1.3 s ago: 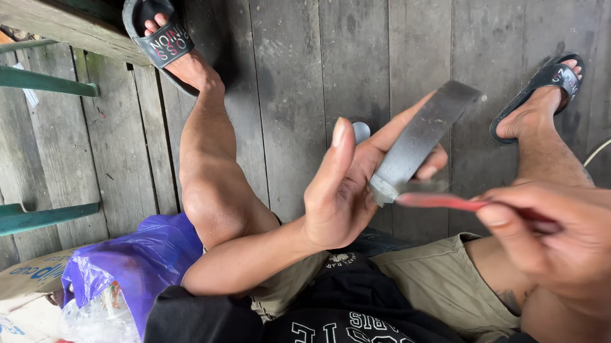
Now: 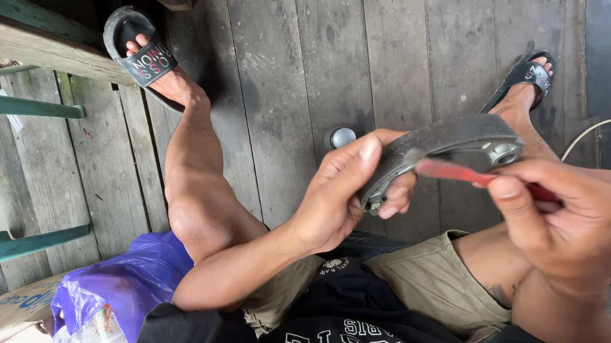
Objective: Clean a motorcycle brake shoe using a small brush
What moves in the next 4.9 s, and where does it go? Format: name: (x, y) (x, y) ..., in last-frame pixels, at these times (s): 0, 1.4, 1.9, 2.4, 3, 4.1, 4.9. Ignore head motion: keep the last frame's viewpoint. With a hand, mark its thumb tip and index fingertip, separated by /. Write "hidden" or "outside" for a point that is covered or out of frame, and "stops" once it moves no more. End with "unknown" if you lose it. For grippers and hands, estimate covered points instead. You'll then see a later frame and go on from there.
curved metal brake shoe: (428, 143) (416, 125) (412, 125) (411, 117) (410, 115) (398, 107) (396, 109)
red toothbrush: (482, 179) (458, 177) (495, 163) (495, 156) (447, 171) (430, 176) (436, 180)
left hand: (375, 146)/(417, 152) (385, 146)/(403, 134) (387, 140)/(418, 140) (370, 133)/(412, 140) (370, 133)/(416, 135) (363, 125)/(405, 126) (364, 125)/(404, 135)
right hand: (495, 177)/(491, 180) (458, 172)/(470, 172) (498, 162)/(503, 156) (507, 152)/(495, 166) (459, 174)/(444, 180) (440, 191)/(438, 171) (437, 187)/(442, 180)

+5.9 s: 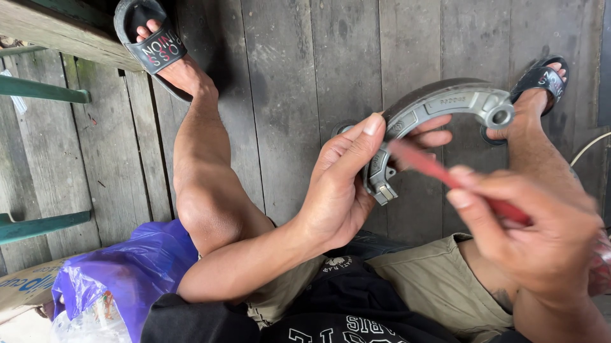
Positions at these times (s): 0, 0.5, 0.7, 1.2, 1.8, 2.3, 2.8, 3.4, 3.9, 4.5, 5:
curved metal brake shoe: (414, 110) (415, 115) (416, 118) (413, 117) (410, 107) (419, 117) (422, 109) (418, 110) (421, 123) (423, 127) (408, 123)
red toothbrush: (456, 184) (462, 184) (470, 178) (473, 175) (525, 150) (502, 164) (533, 153) (432, 192) (468, 171) (471, 176) (500, 159)
left hand: (382, 121)/(432, 133) (386, 120)/(423, 156) (390, 125)/(424, 150) (386, 123)/(420, 143) (381, 118)/(382, 155) (394, 132)/(432, 125) (393, 130)/(428, 121) (385, 123)/(389, 147) (395, 124)/(432, 148) (407, 130)/(428, 153) (391, 122)/(417, 135)
right hand: (456, 186)/(464, 175) (463, 183)/(471, 174) (470, 176)/(481, 168) (473, 172)/(481, 165) (522, 153)/(535, 148) (498, 162)/(510, 160) (531, 147)/(541, 146) (433, 204)/(432, 195) (472, 182)/(469, 167) (467, 188)/(471, 171) (503, 161)/(511, 156)

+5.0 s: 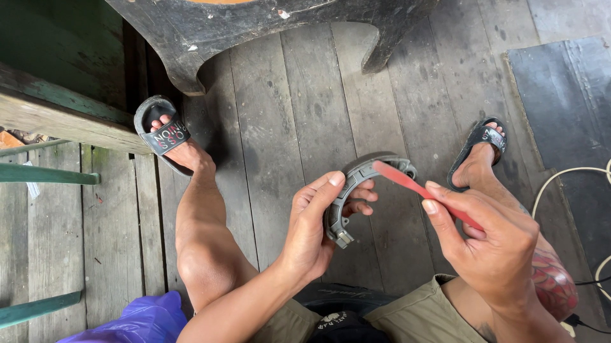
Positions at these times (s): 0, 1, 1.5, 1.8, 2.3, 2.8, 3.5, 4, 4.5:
curved metal brake shoe: (355, 175) (356, 174) (352, 173) (360, 178) (360, 179) (358, 181) (359, 184) stops
red toothbrush: (428, 195) (398, 214) (387, 233) (414, 207) (407, 213) (409, 222) (413, 225) (396, 243) (408, 231)
left hand: (341, 175)/(365, 183) (346, 175)/(376, 187) (340, 173)/(366, 181) (349, 178)/(376, 187) (350, 182)/(362, 201) (344, 178)/(369, 187) (350, 181)/(359, 196) (355, 183)/(355, 200) (353, 186)/(355, 197)
right hand: (430, 197)/(434, 193) (402, 223)/(400, 211) (393, 244)/(384, 231) (416, 213)/(418, 203) (409, 222)/(408, 208) (413, 230)/(408, 214) (416, 232)/(411, 213) (400, 253)/(392, 241) (414, 241)/(408, 223)

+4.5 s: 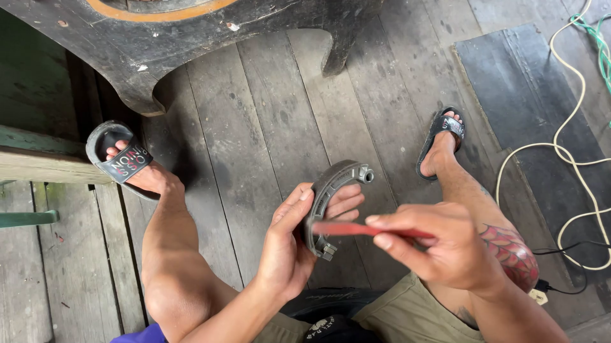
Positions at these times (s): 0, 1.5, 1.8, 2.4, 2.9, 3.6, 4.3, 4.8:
red toothbrush: (372, 230) (379, 212) (381, 212) (362, 228) (391, 197) (396, 195) (378, 210) (386, 203)
right hand: (379, 239)/(371, 222) (383, 220)/(381, 206) (381, 223)/(377, 208) (369, 235)/(363, 222) (394, 203)/(394, 189) (399, 199)/(400, 190) (380, 220)/(380, 204) (389, 211)/(389, 198)

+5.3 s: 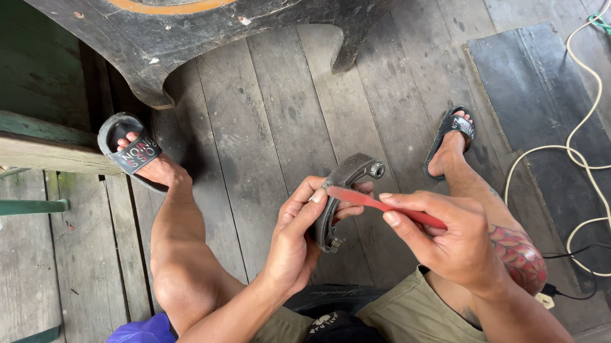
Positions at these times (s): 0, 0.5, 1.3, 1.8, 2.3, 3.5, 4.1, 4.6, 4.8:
red toothbrush: (386, 207) (386, 207) (383, 210) (376, 219) (396, 198) (383, 209) (386, 204) (396, 197) (374, 216)
right hand: (390, 216)/(387, 201) (390, 216)/(388, 202) (385, 219)/(383, 204) (381, 226)/(377, 212) (397, 205)/(397, 191) (385, 218)/(384, 203) (389, 214)/(388, 201) (398, 202)/(398, 190) (379, 226)/(377, 210)

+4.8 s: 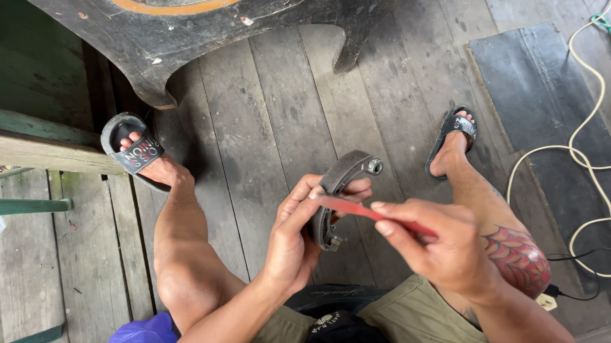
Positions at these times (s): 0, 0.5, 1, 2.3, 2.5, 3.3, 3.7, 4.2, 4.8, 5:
curved metal brake shoe: (329, 184) (329, 187) (329, 189) (306, 128) (303, 119) (297, 70) (307, 71) (314, 159) (319, 163) (323, 164)
red toothbrush: (376, 215) (383, 211) (396, 199) (371, 129) (369, 119) (369, 86) (371, 79) (382, 169) (396, 185) (375, 207)
left hand: (321, 190)/(330, 195) (324, 188)/(334, 196) (324, 188)/(339, 190) (298, 119)/(304, 136) (295, 107)/(297, 126) (288, 61)/(304, 67) (294, 61)/(341, 48) (306, 152)/(354, 155) (307, 158)/(354, 156) (311, 162)/(357, 162)
right hand: (382, 225)/(380, 210) (386, 219)/(385, 205) (398, 203)/(401, 195) (375, 136)/(372, 123) (372, 125)/(372, 110) (373, 94)/(373, 78) (377, 89)/(370, 66) (394, 176)/(376, 157) (409, 195)/(391, 171) (394, 215)/(374, 195)

